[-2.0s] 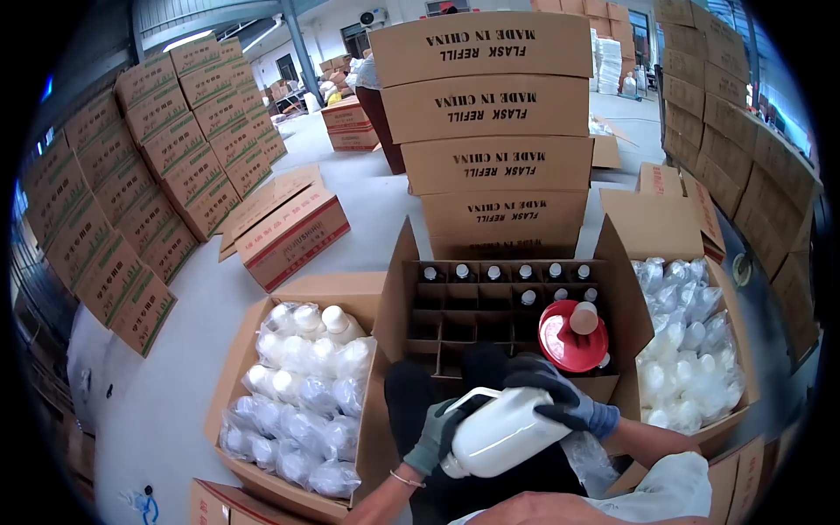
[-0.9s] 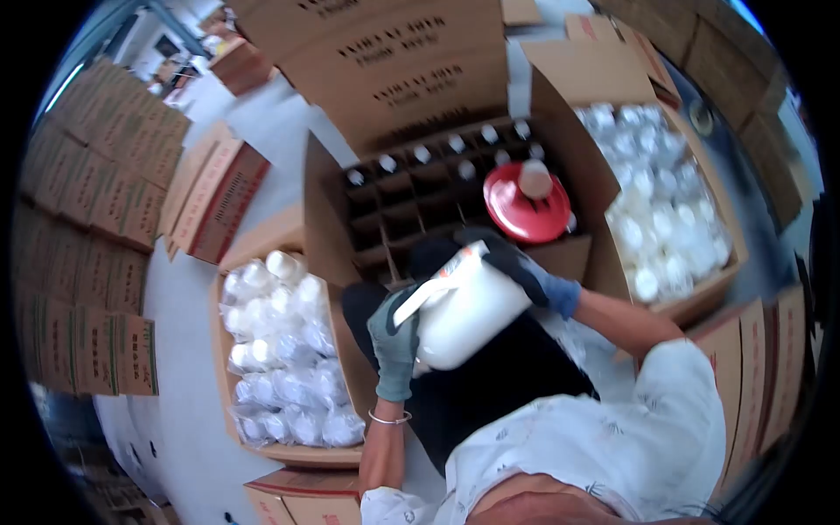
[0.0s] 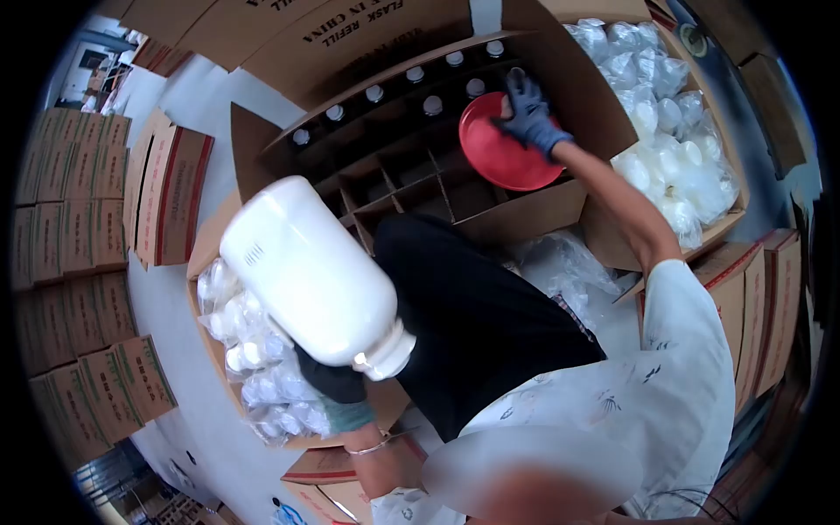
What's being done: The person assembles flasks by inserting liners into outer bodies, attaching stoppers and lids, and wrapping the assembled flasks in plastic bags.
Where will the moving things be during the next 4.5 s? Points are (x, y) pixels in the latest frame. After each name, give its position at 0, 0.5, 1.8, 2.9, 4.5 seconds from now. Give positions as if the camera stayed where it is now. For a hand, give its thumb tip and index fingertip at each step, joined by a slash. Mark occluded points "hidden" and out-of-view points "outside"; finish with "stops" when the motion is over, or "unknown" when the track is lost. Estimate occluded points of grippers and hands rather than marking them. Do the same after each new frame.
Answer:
white flask body with handle: (312, 273) (359, 204) (375, 354) (382, 326) (419, 304)
white flask cup lid: (509, 108) (476, 142) hidden hidden (293, 326)
black T-shaped tightening tool: hidden hidden (513, 136) (411, 320) (495, 238)
left hand: (332, 331)/(308, 310) (411, 244)/(378, 217) (311, 358)/(314, 338) (322, 341)/(327, 327) (347, 353)/(338, 324)
right hand: (489, 125)/(497, 78) (483, 172)/(508, 105) (515, 158)/(506, 122) (434, 329)/(399, 353) (493, 255)/(481, 249)

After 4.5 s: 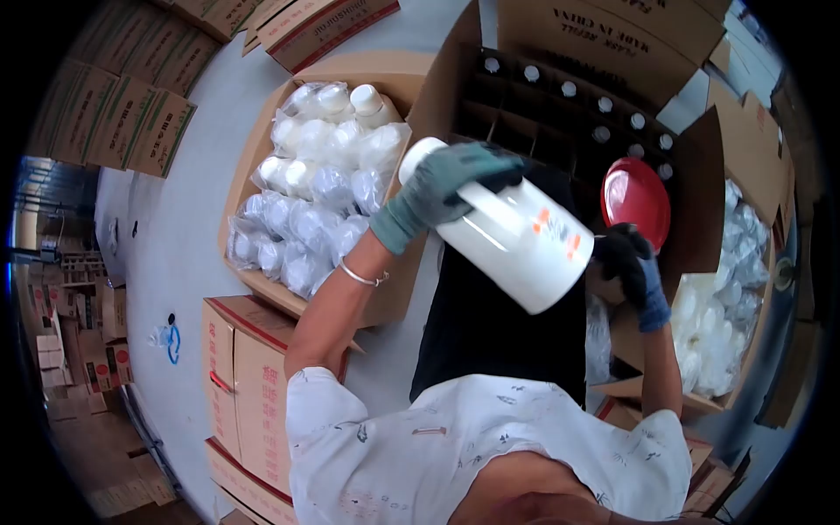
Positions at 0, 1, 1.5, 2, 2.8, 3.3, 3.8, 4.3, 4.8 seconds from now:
white flask body with handle: (514, 239) (510, 313) (510, 313) (510, 313) (510, 313) (500, 322) (380, 275) (384, 97) (401, 104)
white flask cup lid: (420, 160) (513, 235) (513, 235) (513, 235) (513, 235) (501, 245) (302, 258) (363, 156) (405, 98)
black T-shaped tightening tool: (602, 241) (645, 218) stops
clear plastic bag: (333, 101) (331, 92) (390, 84) (473, 37) (506, 200) (504, 285) (371, 278) (374, 94) (400, 99)
left hand: (490, 203)/(517, 174) (347, 102)/(340, 98) (436, 129)/(445, 89) (463, 137)/(446, 93) (452, 293)/(470, 273) (441, 320)/(443, 299) (358, 306)/(361, 290) (369, 117)/(367, 119) (353, 105)/(351, 107)
right hand: (610, 244)/(604, 234) (564, 205)/(567, 180) (467, 99)/(462, 79) (543, 12)/(521, 5) (557, 274)/(563, 252) (550, 397)/(545, 378) (470, 289)/(457, 266) (429, 203)/(416, 183) (428, 191)/(415, 178)

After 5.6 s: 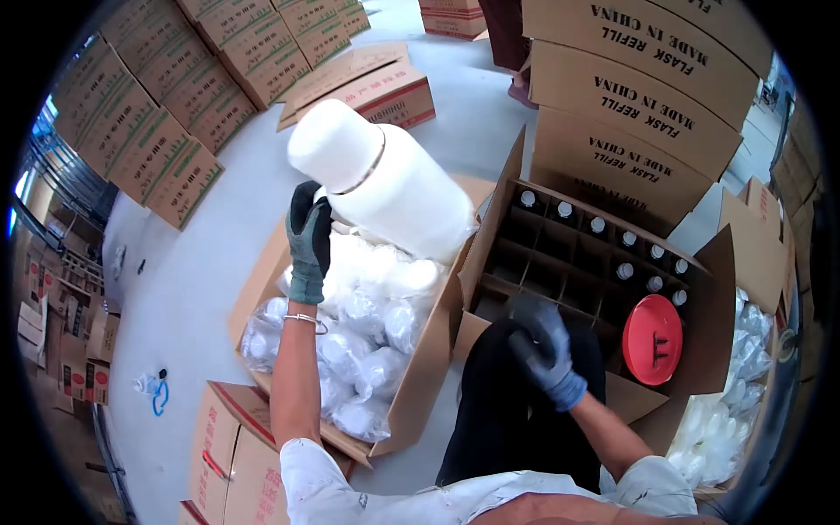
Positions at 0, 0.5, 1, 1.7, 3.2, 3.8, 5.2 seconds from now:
white flask body with handle: (407, 197) (544, 473) (559, 481) (570, 380) (547, 461) (550, 466) (525, 394)
white flask cup lid: (332, 144) (563, 413) (594, 368) (673, 333) stops
round white flask base: hidden hidden hidden (637, 388) (558, 422) (556, 395) (564, 303)
left hand: (325, 205)/(322, 182) (551, 371)/(569, 352) (578, 426)/(572, 389) (506, 389)/(497, 343) (505, 403)/(516, 384) (537, 434)/(540, 381) (563, 308)/(560, 283)
right hand: (515, 345)/(516, 311) (560, 433)/(572, 393) (610, 395)/(627, 354) (626, 390)/(630, 358) (608, 427)/(601, 411) (587, 433)/(590, 398) (587, 235)/(594, 223)

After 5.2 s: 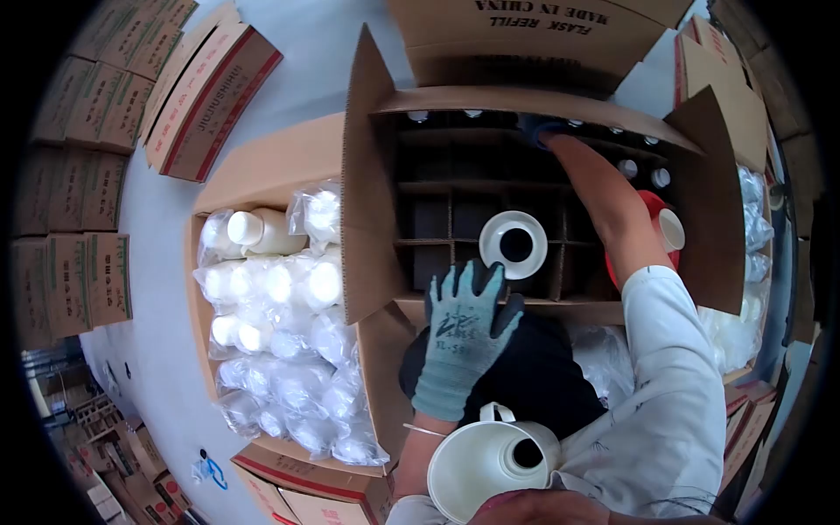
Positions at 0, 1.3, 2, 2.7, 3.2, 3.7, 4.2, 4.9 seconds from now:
white flask body with handle: (488, 466) (549, 486) (464, 468) (483, 491) (524, 457) (522, 447) stops
round white flask base: (513, 245) (513, 245) (513, 245) (513, 245) (513, 245) (499, 248) (508, 497) (550, 488)
silver glass flask liner: hidden outside (520, 466) (550, 505) (535, 459) (524, 461) (524, 461) hidden
left hand: (514, 306)/(498, 267) outside (440, 469)/(419, 441) (428, 498)/(404, 477) (525, 456)/(507, 453) (493, 433)/(460, 396) outside/(513, 476) (535, 512)/(562, 497)
right hand: (515, 127)/(520, 107) (595, 465)/(587, 440) outside outside (603, 430)/(613, 405) (516, 272)/(501, 233) (562, 464)/(550, 436) (569, 396)/(549, 373)

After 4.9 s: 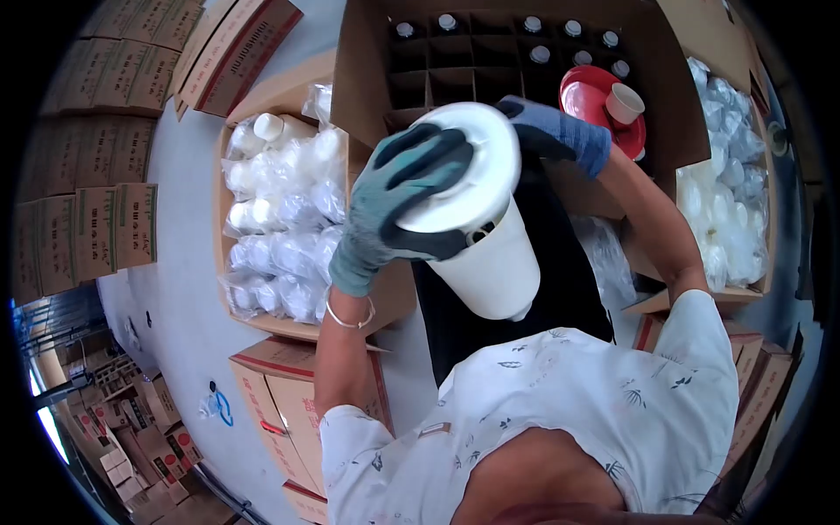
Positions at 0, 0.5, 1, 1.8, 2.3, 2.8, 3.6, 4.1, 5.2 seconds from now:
white flask body with handle: (488, 262) (502, 274) (540, 280) (551, 259) (541, 220) (536, 192) (404, 185) (453, 94) (430, 138)
white flask cup lid: (623, 104) (623, 104) (623, 104) (623, 104) (623, 104) (623, 104) (627, 99) (564, 163) (576, 191)
round white flask base: (457, 168) (481, 231) (595, 263) (610, 251) (612, 211) (611, 179) (438, 121) hidden (352, 80)
left hand: (460, 235)/(465, 164) (478, 270)/(473, 214) (494, 246)/(474, 208) (515, 269)/(521, 246) (511, 226)/(518, 199) (514, 208)/(528, 187) (357, 164)/(368, 148) (488, 135)/(468, 107) (442, 190)/(425, 165)
right hand: (480, 123)/(469, 123) (459, 205)/(440, 194) (588, 240)/(573, 208) (586, 228)/(565, 220) (606, 174)/(579, 157) (585, 182)/(572, 136) (606, 106)/(619, 88) (568, 189)/(570, 127) (591, 183)/(545, 143)

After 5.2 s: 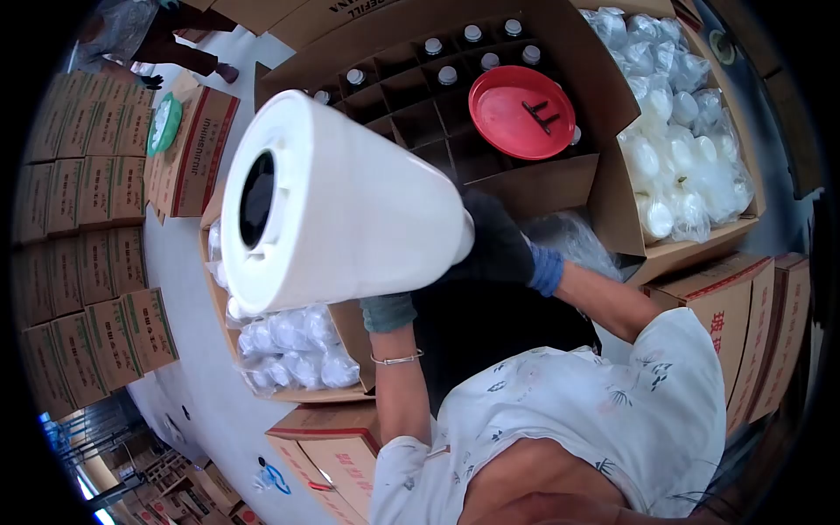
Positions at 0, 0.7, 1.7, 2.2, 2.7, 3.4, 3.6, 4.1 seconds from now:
black T-shaped tightening tool: (539, 115) (523, 105) (346, 302) (344, 290) (303, 324) (386, 263) (424, 218) (478, 101)
white flask body with handle: (354, 210) (370, 291) (372, 295) (368, 287) (347, 279) (343, 286) (339, 301) (366, 323)
white flask cup lid: (465, 236) hidden hidden hidden hidden (268, 343) (289, 322) (350, 265)
round white flask base: (260, 199) (398, 255) (387, 252) (397, 242) (365, 239) (388, 249) (398, 288) hidden
left hand: (382, 251)/(359, 236) (304, 292)/(303, 274) (324, 277)/(334, 266) (298, 299)/(291, 288) (285, 282)/(287, 266) (294, 306)/(291, 299) (291, 294)/(284, 277) (251, 271)/(238, 257)
right hand: (466, 229)/(425, 199) (518, 110)/(514, 101) (412, 274)/(359, 276) (362, 252)/(354, 228) (376, 265)/(342, 265) (377, 221)/(376, 223) (443, 173)/(431, 173) (489, 105)/(482, 96)

